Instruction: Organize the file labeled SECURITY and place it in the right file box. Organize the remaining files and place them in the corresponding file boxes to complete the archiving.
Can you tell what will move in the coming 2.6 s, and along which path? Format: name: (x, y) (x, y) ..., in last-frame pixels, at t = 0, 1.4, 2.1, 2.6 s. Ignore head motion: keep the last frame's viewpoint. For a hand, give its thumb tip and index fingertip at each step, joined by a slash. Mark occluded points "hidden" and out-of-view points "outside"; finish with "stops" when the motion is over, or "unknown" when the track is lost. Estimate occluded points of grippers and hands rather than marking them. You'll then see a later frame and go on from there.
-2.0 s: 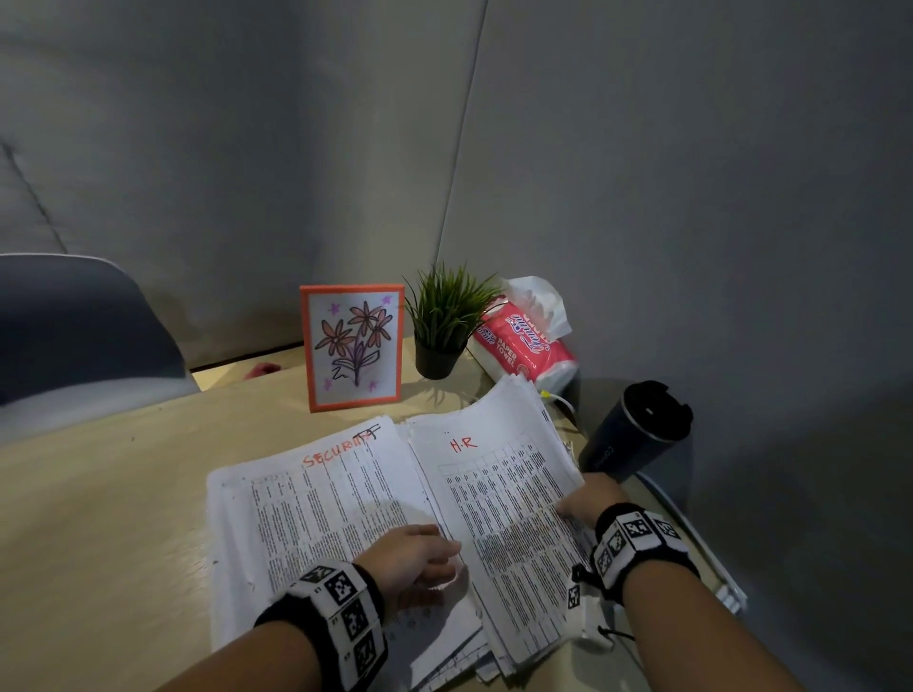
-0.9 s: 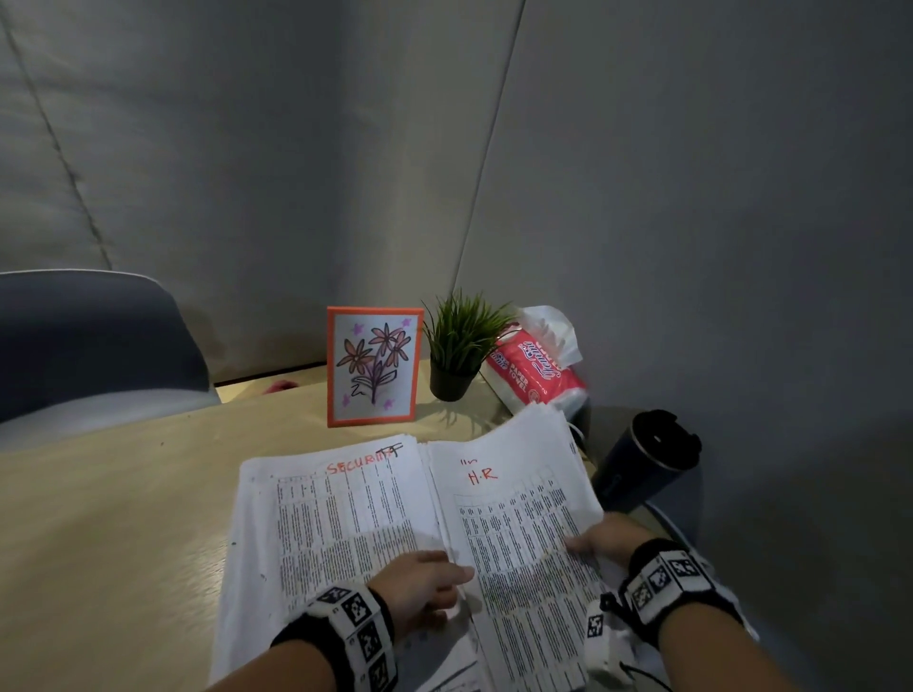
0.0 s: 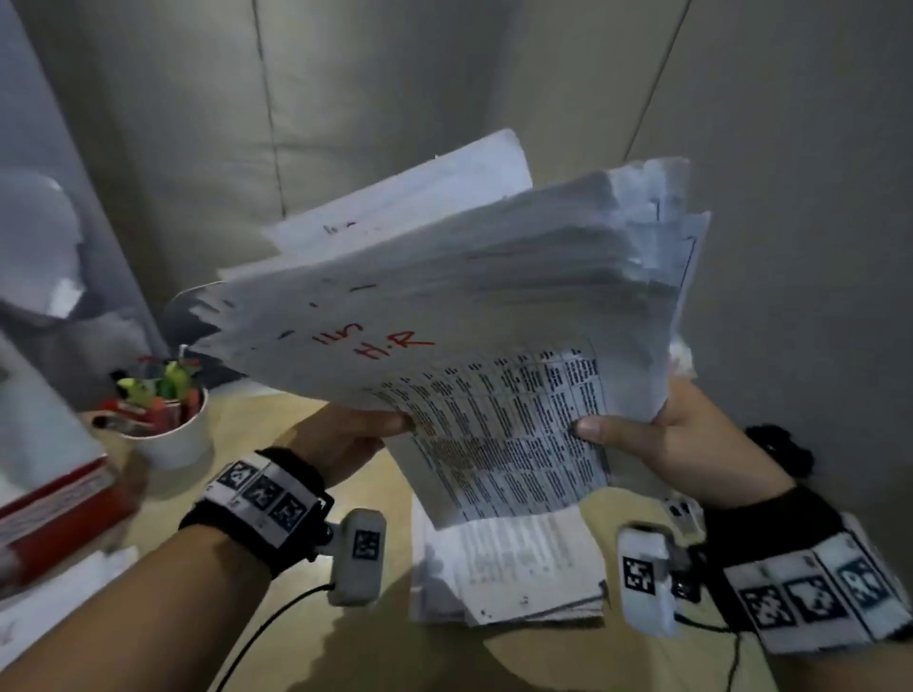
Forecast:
paper stack labeled HR: (478, 374) (258, 465) (272, 494) (277, 530)
left hand: (426, 418)/(424, 376) (226, 506)/(229, 494) (159, 544)/(146, 472) (155, 531)/(181, 508)
right hand: (574, 420)/(587, 416) (336, 498)/(320, 507) (359, 535)/(364, 484) (376, 519)/(373, 481)

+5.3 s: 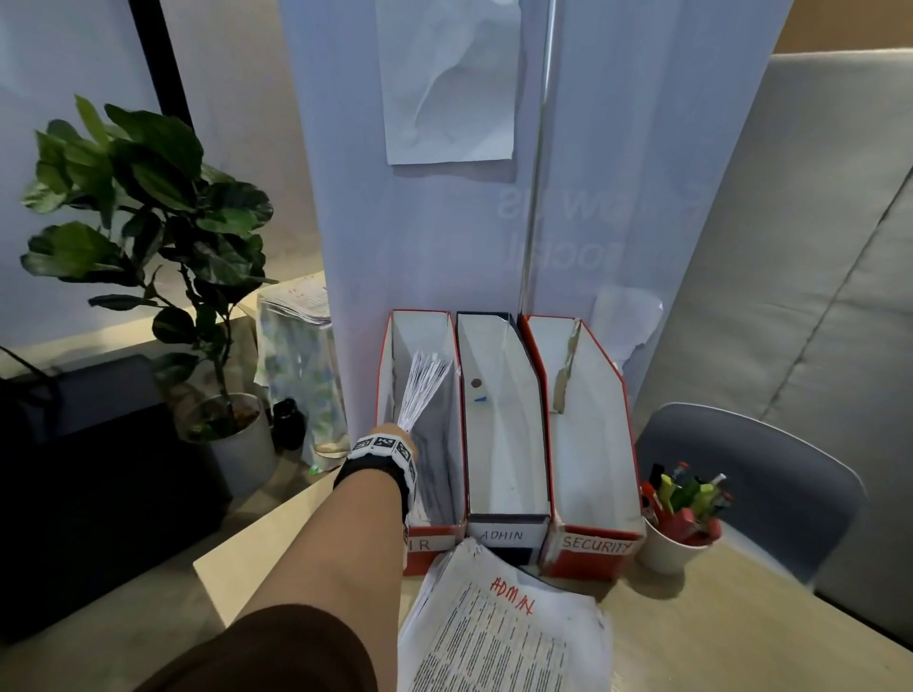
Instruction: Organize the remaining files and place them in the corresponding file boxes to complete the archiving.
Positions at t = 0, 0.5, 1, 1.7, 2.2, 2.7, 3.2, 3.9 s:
paper stack labeled ADMIN: (502, 645) (502, 645) (502, 645) outside (764, 691) outside outside outside

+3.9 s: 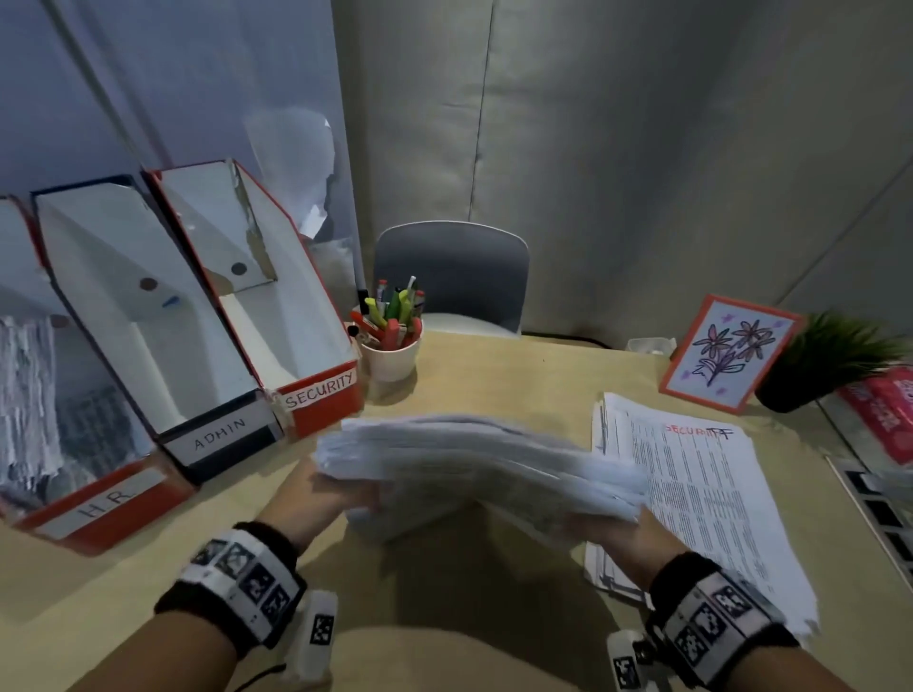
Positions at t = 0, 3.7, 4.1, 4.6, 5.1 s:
paper stack labeled SECURITY: (702, 502) (702, 502) (704, 511) (679, 492) (642, 395)

